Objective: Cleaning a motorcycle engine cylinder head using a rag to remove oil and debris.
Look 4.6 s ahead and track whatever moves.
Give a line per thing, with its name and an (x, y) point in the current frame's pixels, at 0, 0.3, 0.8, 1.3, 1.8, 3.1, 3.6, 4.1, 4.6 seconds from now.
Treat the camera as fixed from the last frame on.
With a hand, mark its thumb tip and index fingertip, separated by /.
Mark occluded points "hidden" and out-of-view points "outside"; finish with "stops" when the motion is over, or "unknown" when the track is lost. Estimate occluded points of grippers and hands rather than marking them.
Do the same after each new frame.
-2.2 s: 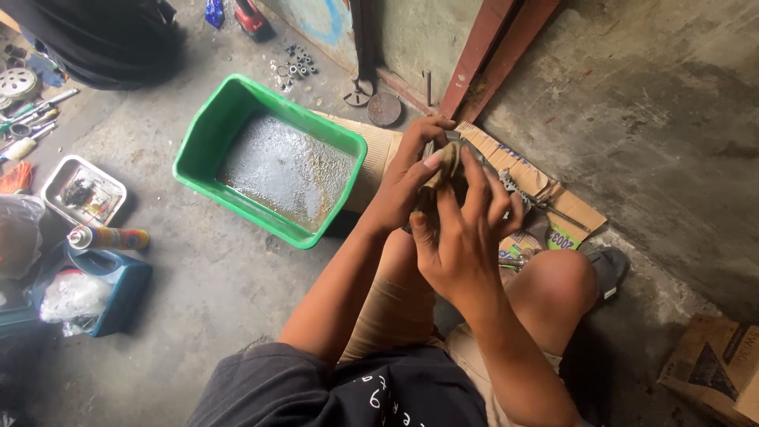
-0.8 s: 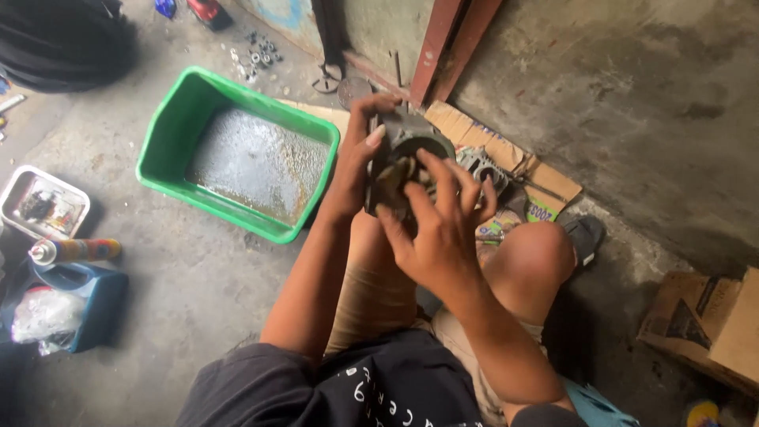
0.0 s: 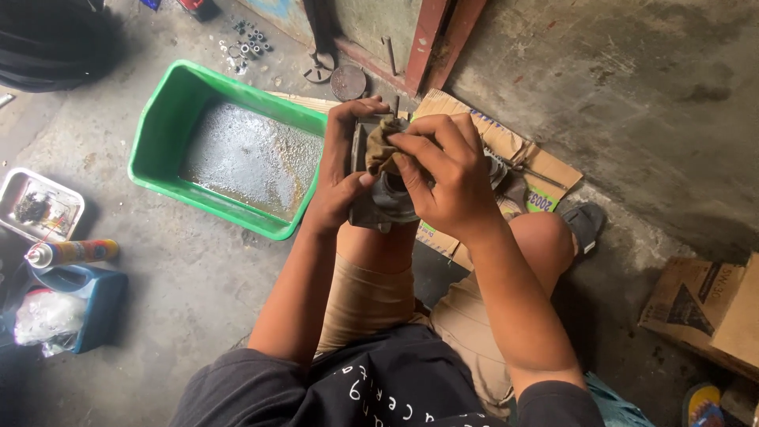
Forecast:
gray metal cylinder head: (385, 178) (398, 177) (394, 177) (401, 182) (395, 188) (404, 185) (405, 189) (410, 183) (412, 182)
dirty brown rag: (382, 145) (417, 151) (389, 149) (404, 143) (378, 144) (398, 143) (397, 145) (432, 119) (415, 128)
left hand: (372, 181)/(368, 114) (384, 195)/(375, 123) (379, 189)/(366, 113) (394, 206)/(363, 111) (391, 200)/(362, 110) (414, 199)/(381, 109) (406, 199)/(374, 111) stops
right hand: (401, 151)/(393, 141) (437, 158)/(430, 154) (383, 166)/(373, 137) (419, 137)/(414, 142) (384, 138)/(378, 139) (411, 131)/(399, 135) (417, 135)/(410, 141) (450, 121)/(433, 125) (408, 116)/(413, 132)

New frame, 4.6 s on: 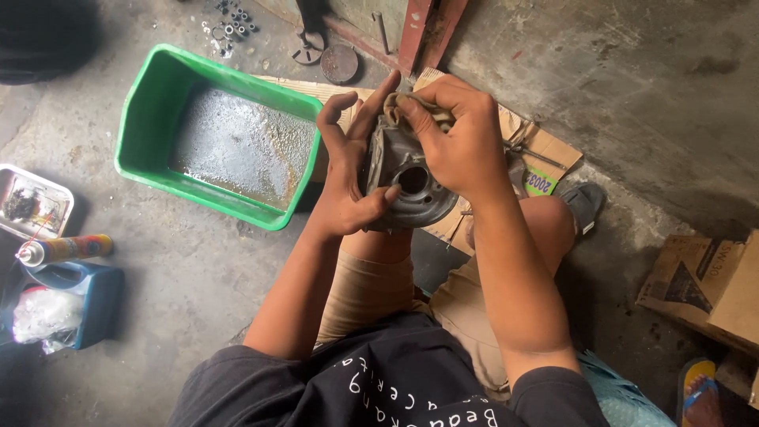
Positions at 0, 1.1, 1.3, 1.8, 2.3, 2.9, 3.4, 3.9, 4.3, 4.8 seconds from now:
gray metal cylinder head: (407, 170) (394, 166) (391, 165) (392, 163) (388, 161) (383, 161) (389, 162) (392, 163) (392, 160) (388, 158)
dirty brown rag: (409, 110) (417, 138) (397, 137) (418, 137) (395, 136) (384, 130) (384, 134) (389, 133) (418, 134) (408, 133)
left hand: (395, 188)/(363, 104) (382, 175)/(353, 97) (389, 181)/(352, 91) (383, 176)/(344, 86) (377, 172)/(339, 88) (375, 170)/(339, 86) (388, 171)/(351, 87) (389, 172)/(353, 87) (385, 172)/(347, 85) (379, 169)/(339, 83)
right hand: (402, 97)/(407, 115) (428, 140)/(418, 135) (406, 141)/(396, 134) (432, 140)/(421, 135) (413, 139)/(403, 131) (404, 135)/(393, 125) (402, 135)/(388, 128) (408, 135)/(395, 128) (440, 135)/(425, 131) (425, 133)/(409, 126)

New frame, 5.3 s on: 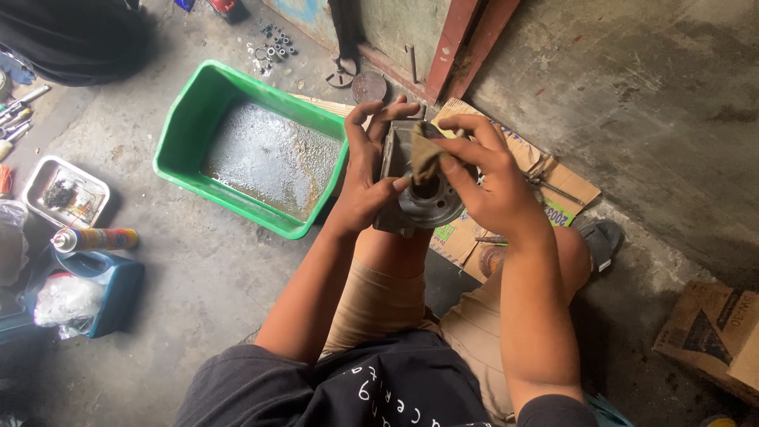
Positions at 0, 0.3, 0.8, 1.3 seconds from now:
dirty brown rag: (425, 152) (425, 148) (460, 156) (425, 142)
right hand: (442, 157)/(429, 146) (440, 161)/(428, 146) (480, 157)/(466, 153) (438, 148)/(428, 138)

